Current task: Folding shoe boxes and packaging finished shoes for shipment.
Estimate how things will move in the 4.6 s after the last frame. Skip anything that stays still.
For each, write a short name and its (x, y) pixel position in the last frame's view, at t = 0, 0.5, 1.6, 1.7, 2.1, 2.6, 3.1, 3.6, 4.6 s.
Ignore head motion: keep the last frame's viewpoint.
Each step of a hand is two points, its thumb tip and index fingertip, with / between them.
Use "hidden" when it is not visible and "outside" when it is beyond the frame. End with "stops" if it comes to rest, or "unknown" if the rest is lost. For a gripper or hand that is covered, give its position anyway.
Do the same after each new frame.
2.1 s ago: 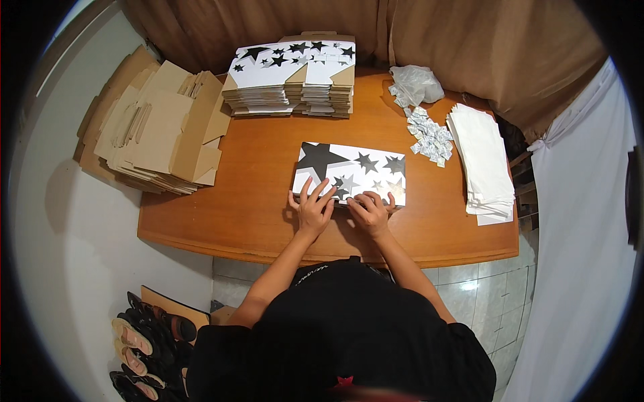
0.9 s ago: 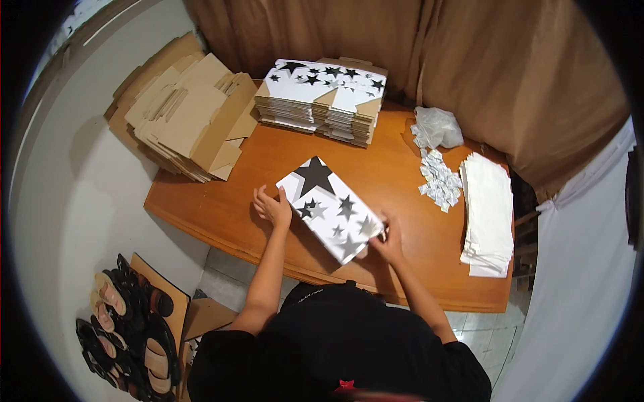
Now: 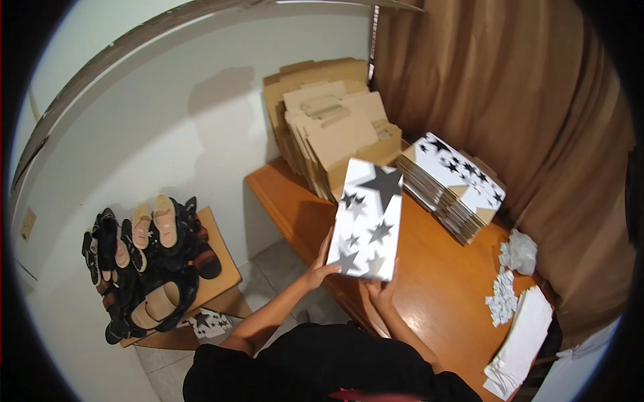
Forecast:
white shoe box with black stars: (366, 219) (370, 7) outside outside outside outside outside outside hidden
left hand: (338, 267)/(333, 234) (339, 86)/(302, 9) outside outside outside outside outside outside outside
right hand: (363, 281)/(395, 257) (379, 90)/(432, 75) outside outside outside outside outside outside (364, 24)/(382, 12)

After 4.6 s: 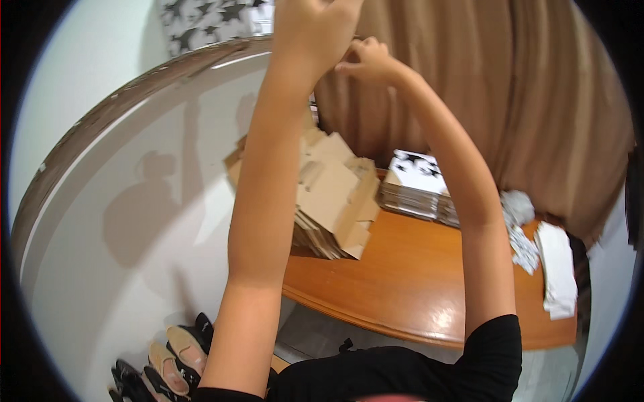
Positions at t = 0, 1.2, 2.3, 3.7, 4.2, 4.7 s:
white shoe box with black stars: (423, 173) (445, 176) (457, 168) (499, 266) (495, 264) (514, 241)
left hand: outside (438, 205)/(432, 185) (457, 198)/(460, 181) (488, 223)/(483, 226) (504, 216)/(500, 215) (466, 236)/(462, 230)
right hand: (341, 70)/(349, 52) (474, 206)/(481, 205) (485, 190)/(485, 195) (465, 315)/(473, 310) (464, 315)/(482, 295) (536, 266)/(539, 260)

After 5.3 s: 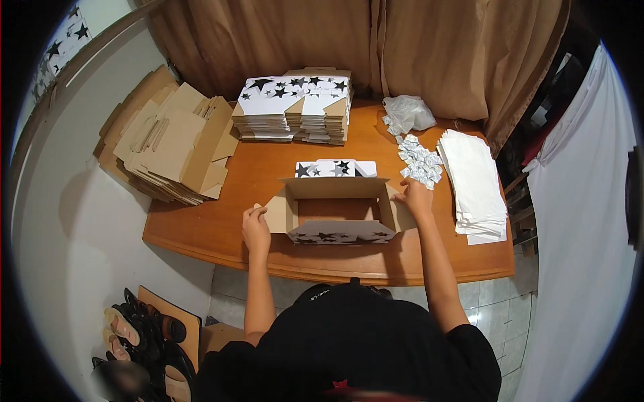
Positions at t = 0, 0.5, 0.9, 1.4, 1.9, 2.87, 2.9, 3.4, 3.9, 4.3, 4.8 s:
left hand: (265, 214)/(266, 207) (312, 230)/(277, 206) (290, 226)/(285, 198) (294, 230)/(282, 201) (304, 235)/(301, 195) (321, 233)/(316, 205) unknown
right hand: (393, 201)/(400, 189) (390, 211)/(405, 204) (388, 218)/(398, 199) (381, 217)/(378, 196) (381, 221)/(378, 200) (354, 211)/(371, 184) (354, 211)/(371, 184) (346, 211)/(369, 182) (346, 207)/(367, 180) (346, 206)/(367, 180) (356, 190)/(373, 181)

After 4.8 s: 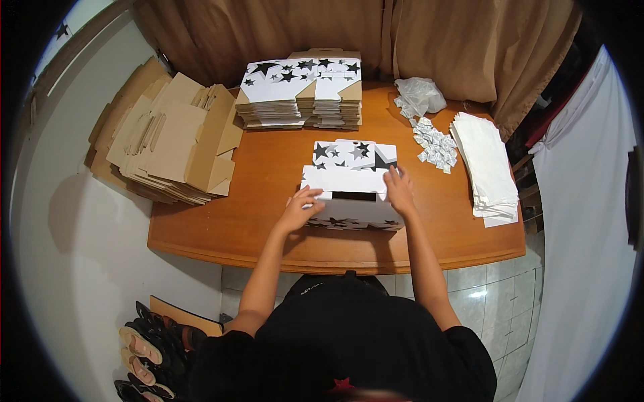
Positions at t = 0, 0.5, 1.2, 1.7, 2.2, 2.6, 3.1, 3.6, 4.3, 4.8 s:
white shoe box with black stars: (350, 189) (352, 191) (351, 190) (353, 137) (367, 162) (371, 162) (372, 163) (369, 177) stops
left hand: (326, 217)/(326, 207) (330, 196)/(310, 178) (316, 209)/(307, 214) (367, 186)/(318, 156) (394, 225)/(403, 210) (327, 193)/(318, 177) (331, 194)/(328, 190) (330, 184)/(320, 174) (362, 217)/(358, 200) (358, 221)/(363, 205)
right hand: (380, 178)/(395, 168) (378, 196)/(395, 169) (378, 192)/(387, 173) (403, 167)/(403, 154) (404, 185)/(406, 182) (409, 177)/(412, 174) (427, 144)/(421, 142) (432, 166)/(416, 167) (393, 202)/(408, 183) (390, 199)/(398, 184)

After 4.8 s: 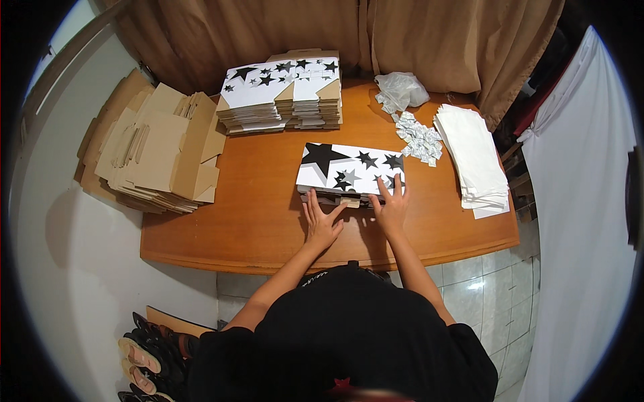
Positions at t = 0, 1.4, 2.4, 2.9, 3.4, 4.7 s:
white shoe box with black stars: (351, 173) (351, 173) (351, 174) (354, 172) (364, 174) (368, 173)
left hand: (342, 220)/(345, 203) (330, 199)/(336, 187) (318, 189)/(300, 172) (321, 178)/(308, 165) (332, 194)/(323, 174) (335, 169)/(331, 150)
right hand: (373, 196)/(380, 180) (353, 202)/(352, 198) (354, 199)/(355, 190) (354, 213)/(358, 207) (367, 206)/(369, 205) (415, 174)/(424, 165)

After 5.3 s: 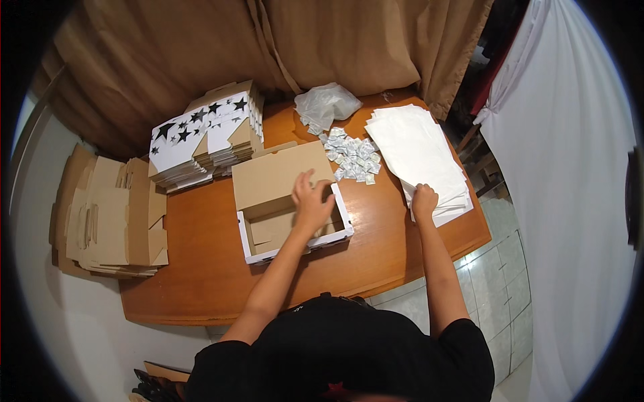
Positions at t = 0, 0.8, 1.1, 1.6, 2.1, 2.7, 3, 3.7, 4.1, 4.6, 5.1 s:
white tissue paper sheet: (418, 156) (418, 157) (419, 156) (415, 154) (322, 173) (293, 206) (293, 208) (287, 197) stops
left hand: (332, 198)/(328, 184) (399, 212)/(405, 195) (399, 221)/(404, 203) (400, 191)/(404, 191) (301, 185)/(303, 174) (273, 219)/(258, 205) (307, 235)/(297, 224) (301, 230)/(295, 229) (257, 197)/(245, 191) (257, 201)/(255, 205) (256, 200)/(252, 201)
right hand: (417, 191)/(419, 192) (415, 209)/(418, 199) (418, 210)/(422, 205) (417, 203)/(423, 196) (313, 243)/(314, 230) (297, 183)/(293, 167) (295, 188)/(291, 171) (295, 191)/(289, 170) (314, 176)/(321, 157) (329, 175)/(335, 177) (330, 177)/(335, 177)

